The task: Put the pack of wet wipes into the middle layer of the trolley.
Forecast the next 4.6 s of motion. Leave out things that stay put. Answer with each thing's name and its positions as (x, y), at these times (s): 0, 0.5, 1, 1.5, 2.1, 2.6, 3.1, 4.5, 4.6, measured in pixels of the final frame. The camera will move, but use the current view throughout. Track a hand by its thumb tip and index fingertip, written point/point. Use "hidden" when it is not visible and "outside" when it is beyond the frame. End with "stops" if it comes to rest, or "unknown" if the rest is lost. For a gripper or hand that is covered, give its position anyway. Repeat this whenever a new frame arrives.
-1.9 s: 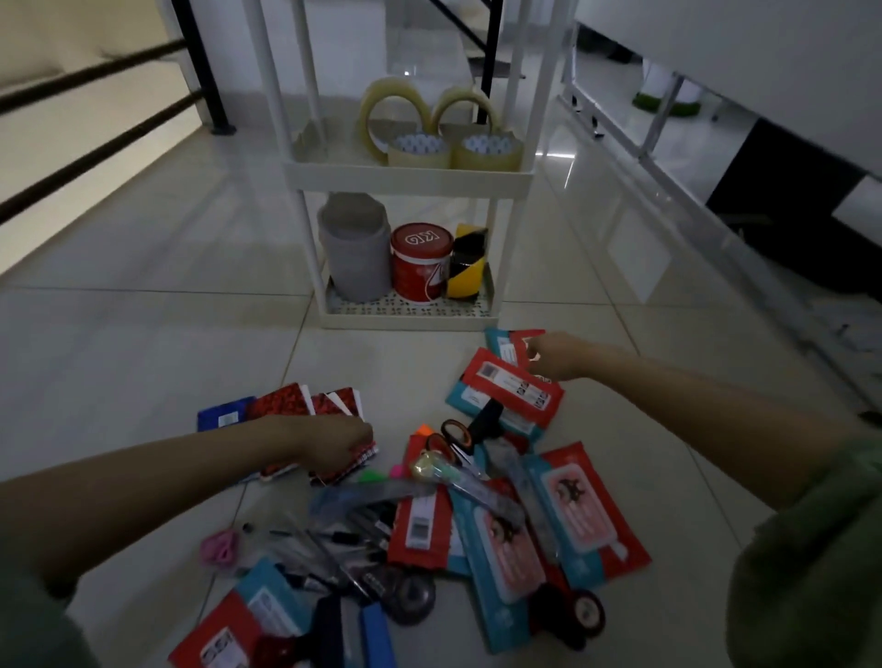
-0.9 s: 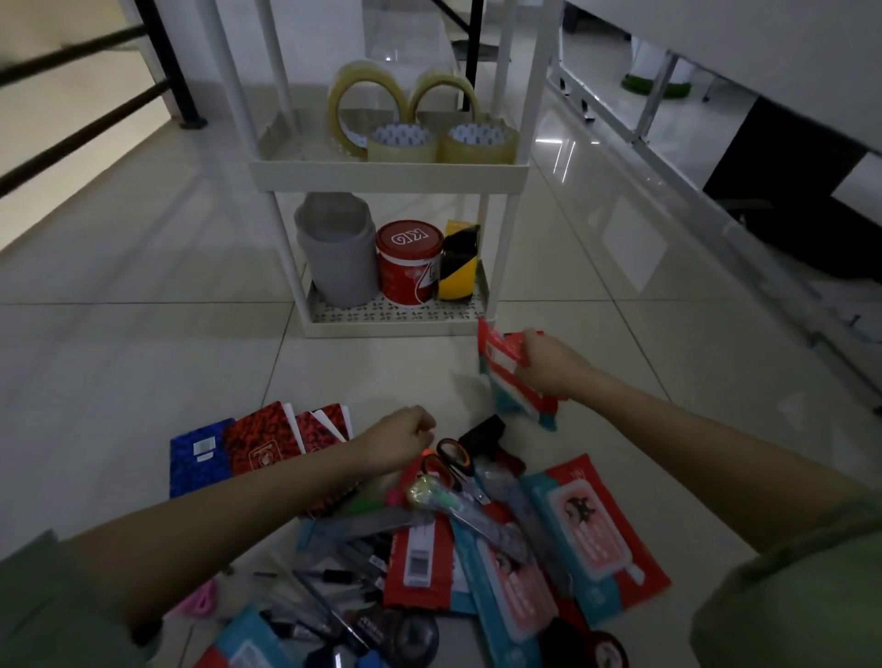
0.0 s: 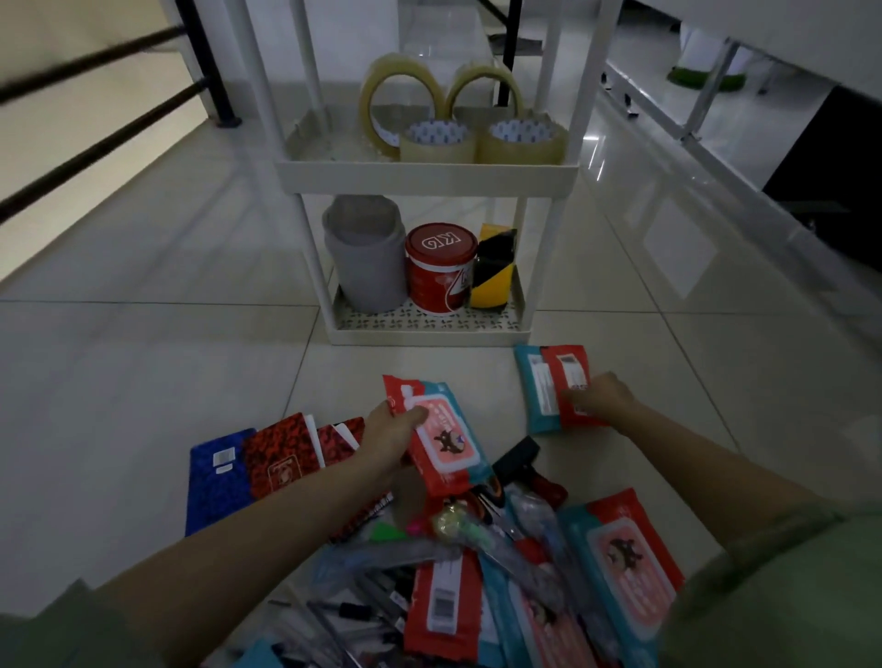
red and teal wet wipes pack: (438, 435) (452, 435) (415, 381) (451, 547) (454, 562) (445, 538) (412, 527) (388, 558) (387, 561)
red and teal wet wipes pack: (554, 388) (518, 363) (453, 423) (506, 516) (505, 516) (461, 493) (421, 494) (407, 527) (406, 526)
red and teal wet wipes pack: (627, 567) (627, 567) (627, 567) (631, 574) (663, 482) (533, 450) (479, 431) (441, 455) (440, 457)
red and teal wet wipes pack: (540, 620) (540, 620) (540, 620) (540, 620) (540, 620) (540, 620) (540, 620) (546, 588) (545, 585)
left hand: (422, 415)/(421, 405) (429, 412)/(427, 404) (457, 391)/(438, 394) (501, 468)/(505, 476) (494, 472)/(494, 477) (502, 434)/(502, 432) (462, 415)/(464, 417) (423, 447)/(416, 455) (423, 448)/(416, 455)
right hand: (558, 389)/(586, 391) (527, 373)/(553, 353) (452, 486)/(447, 414) (637, 603)/(661, 560) (702, 519)/(643, 497) (533, 464)/(530, 466) (542, 402)/(522, 469) (523, 648)/(521, 549) (522, 649)/(522, 550)

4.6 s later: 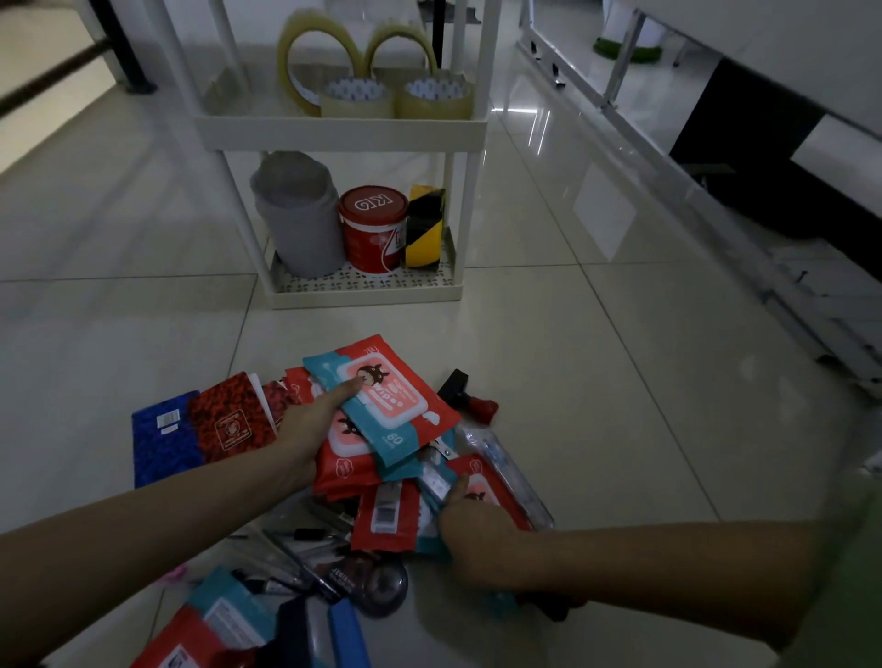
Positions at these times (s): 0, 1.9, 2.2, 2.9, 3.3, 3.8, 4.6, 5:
red and teal wet wipes pack: (336, 488) hidden hidden outside outside outside hidden hidden
red and teal wet wipes pack: (346, 443) (285, 318) (260, 88) outside outside outside hidden hidden
red and teal wet wipes pack: (380, 395) (329, 216) outside hidden hidden hidden outside outside
left hand: (362, 385)/(358, 396) (387, 235)/(369, 239) (279, 57)/(286, 15) outside outside outside outside outside
right hand: (456, 539)/(455, 465) (341, 253)/(375, 238) outside/(274, 17) unknown

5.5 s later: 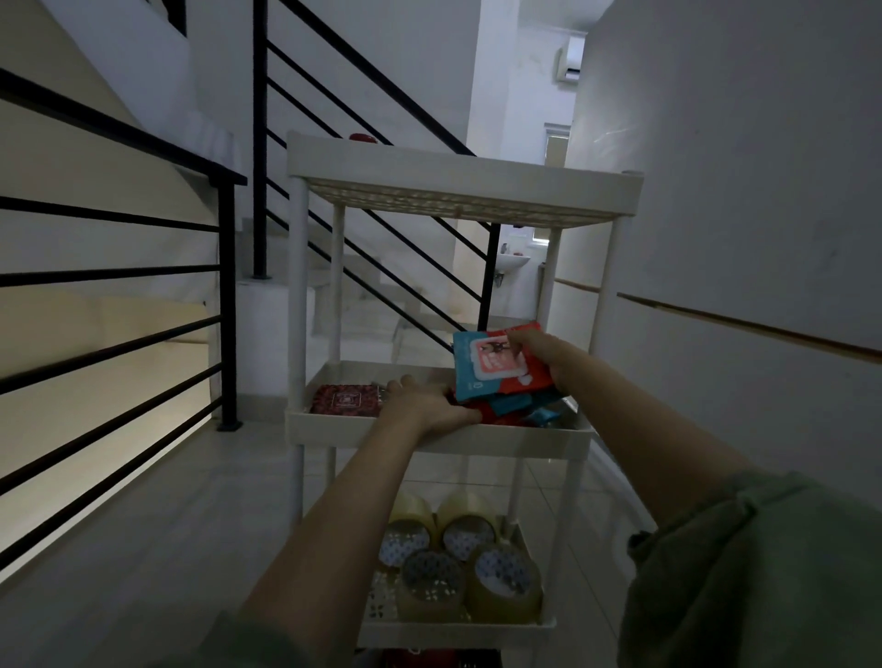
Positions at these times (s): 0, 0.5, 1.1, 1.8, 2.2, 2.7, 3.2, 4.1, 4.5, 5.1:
red and teal wet wipes pack: (500, 361) (494, 373) (501, 368) (484, 384) (490, 379) (490, 379) (502, 379) (499, 381) (485, 384) (512, 376)
left hand: (480, 412)/(456, 381) (480, 408)/(439, 376) (472, 414)/(433, 383) (468, 401)/(446, 387) (471, 398)/(449, 394) (469, 404)/(461, 389) (472, 398)/(454, 392) (476, 390)/(462, 392) (457, 404)/(457, 395) (501, 382)/(467, 389)
right hand: (500, 350)/(509, 360) (477, 369)/(513, 371) (490, 371)/(519, 370) (437, 386)/(468, 358) (455, 365)/(511, 360) (461, 381)/(508, 373) (510, 372)/(524, 373) (498, 384)/(524, 380) (469, 389)/(487, 373) (530, 379)/(515, 363)

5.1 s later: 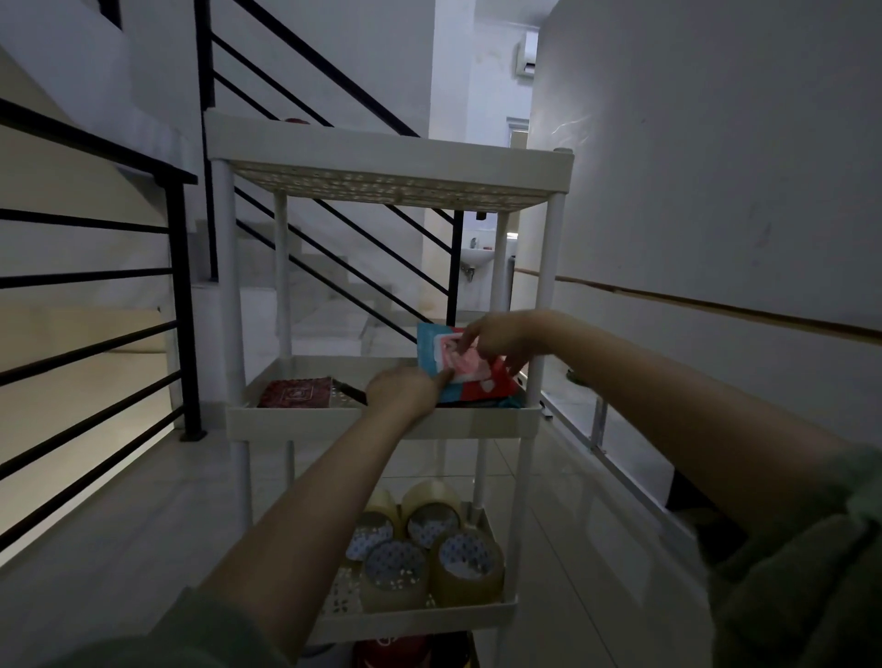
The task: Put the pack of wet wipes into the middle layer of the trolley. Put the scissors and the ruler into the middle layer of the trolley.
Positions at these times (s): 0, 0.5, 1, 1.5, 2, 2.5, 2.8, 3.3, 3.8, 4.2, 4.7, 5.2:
red and teal wet wipes pack: (462, 359) (460, 365) (460, 361) (470, 361) (452, 362) (439, 357) (462, 366) hidden hidden hidden hidden hidden
left hand: (451, 366)/(420, 376) (428, 356)/(417, 373) (466, 362)/(425, 353) (440, 341)/(423, 342) (440, 356)/(429, 359) (443, 339)/(416, 327) (479, 408)/(459, 364) outside outside outside outside outside
right hand: (477, 361)/(465, 347) (456, 368)/(462, 352) (485, 388)/(449, 362) (476, 341)/(475, 338) (464, 365)/(471, 356) (458, 349)/(486, 309) (465, 371)/(471, 348) outside outside outside outside outside

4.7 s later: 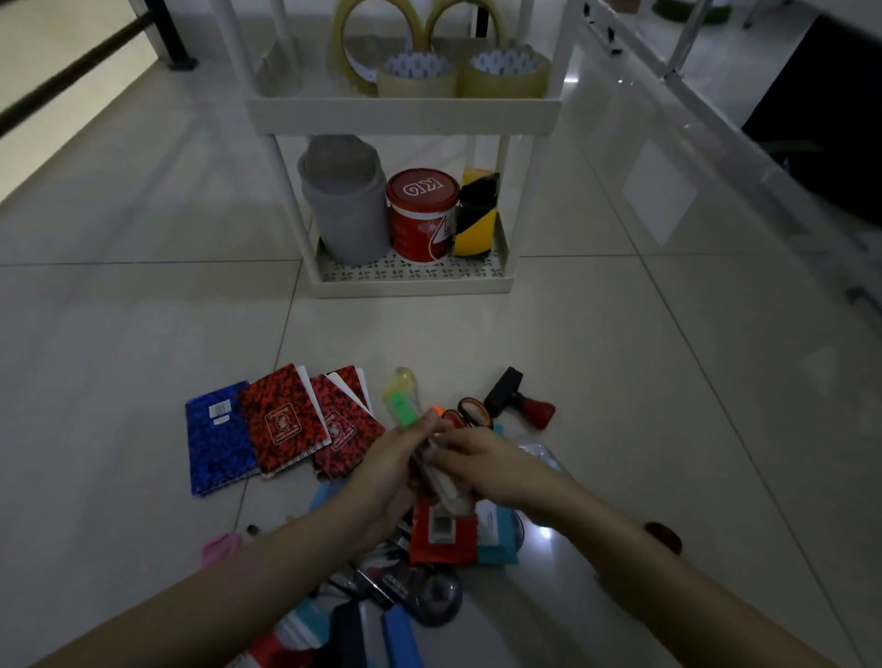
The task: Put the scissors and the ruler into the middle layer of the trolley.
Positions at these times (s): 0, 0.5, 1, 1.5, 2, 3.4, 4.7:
red and teal wet wipes pack, barcode side up: (464, 528) (464, 528) (464, 528) (464, 528) (464, 528) (494, 458) (520, 461)
orange and black scissors: (469, 415) (469, 415) (469, 415) (470, 428) (430, 411) (303, 410) (272, 407)
yellow cutter in clear wrapper: (420, 427) (402, 449) (429, 448) (391, 443) (419, 483) (317, 470) hidden
green cutter in clear wrapper: (423, 448) (409, 472) (442, 496) (402, 473) (430, 494) hidden hidden
blue cutter in clear wrapper: (540, 457) (546, 473) (449, 462) (384, 461) (412, 473) (307, 461) (308, 464)
blue cutter in clear wrapper: (325, 496) (325, 496) (325, 496) hidden hidden (384, 461) (307, 436)
left hand: (438, 411)/(458, 424) (435, 441)/(436, 447) (449, 410)/(477, 425) (410, 420)/(408, 428) (423, 394)/(449, 415) (319, 413)/(332, 410) (319, 412)/(323, 410)
right hand: (426, 445)/(407, 457) (538, 474)/(554, 453) (465, 452)/(462, 417) (492, 454)/(492, 430) (442, 455)/(435, 446) (433, 464)/(434, 472) (422, 496)/(421, 450)

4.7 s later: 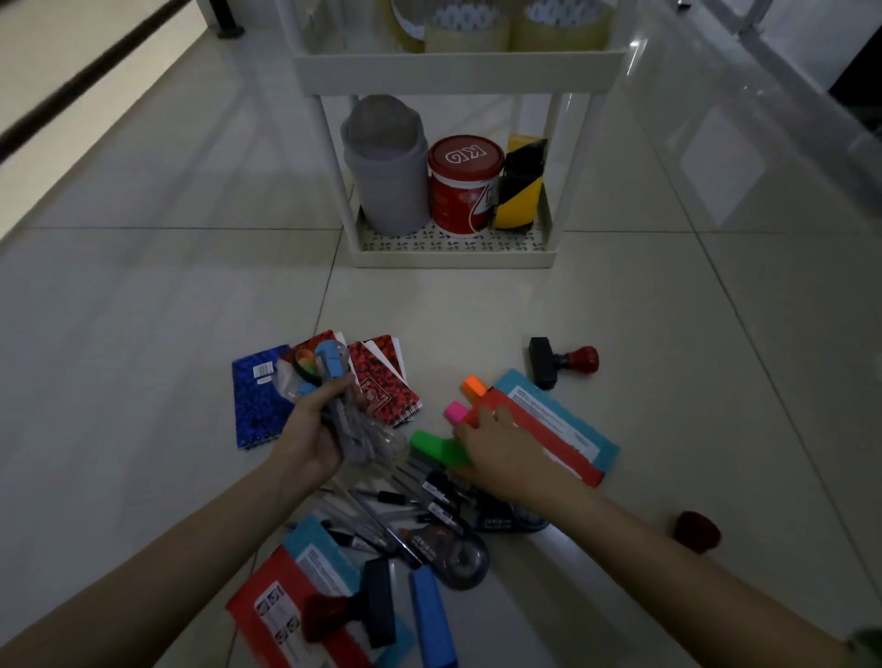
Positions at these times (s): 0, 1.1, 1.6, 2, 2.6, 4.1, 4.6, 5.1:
orange and black scissors: (311, 368) (310, 370) (314, 369) (327, 369) (421, 291) outside hidden hidden
blue cutter in clear wrapper: (345, 424) (341, 426) (342, 427) (345, 428) (431, 358) outside outside outside
blue cutter in clear wrapper: (345, 397) (343, 402) (346, 402) (358, 401) (447, 339) outside outside outside
green highlighter: (440, 449) (458, 422) (475, 433) (475, 433) (475, 433) hidden hidden hidden
bunch of black and clear pens: (427, 493) (447, 483) (423, 484) (463, 475) (477, 488) hidden hidden hidden
left hand: (356, 376)/(360, 375) (350, 384)/(358, 379) (351, 386)/(365, 384) (353, 383)/(370, 376) (437, 320)/(461, 324) outside outside outside
right hand: (453, 465)/(453, 421) (457, 455)/(454, 446) (437, 474)/(435, 450) (461, 448)/(466, 437) (410, 359)/(425, 329) outside outside outside

